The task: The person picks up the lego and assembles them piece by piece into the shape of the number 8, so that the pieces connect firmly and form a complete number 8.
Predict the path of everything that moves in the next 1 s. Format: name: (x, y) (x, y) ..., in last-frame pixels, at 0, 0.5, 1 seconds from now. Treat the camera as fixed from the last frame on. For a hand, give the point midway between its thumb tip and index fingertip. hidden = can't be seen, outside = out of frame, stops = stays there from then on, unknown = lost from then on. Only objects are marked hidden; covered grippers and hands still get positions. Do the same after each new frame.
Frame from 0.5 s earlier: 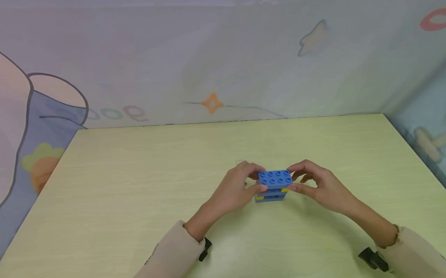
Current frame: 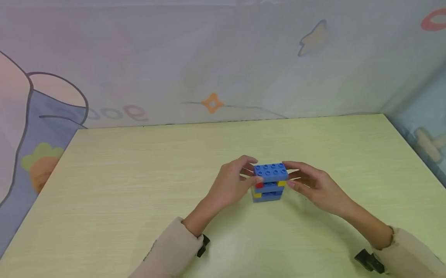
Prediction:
small red lego brick: (259, 185) (250, 176) hidden
blue eight-stud lego brick: (270, 172) (260, 163) hidden
blue and yellow lego assembly: (268, 192) (260, 190) hidden
left hand: (256, 169) (243, 165) unknown

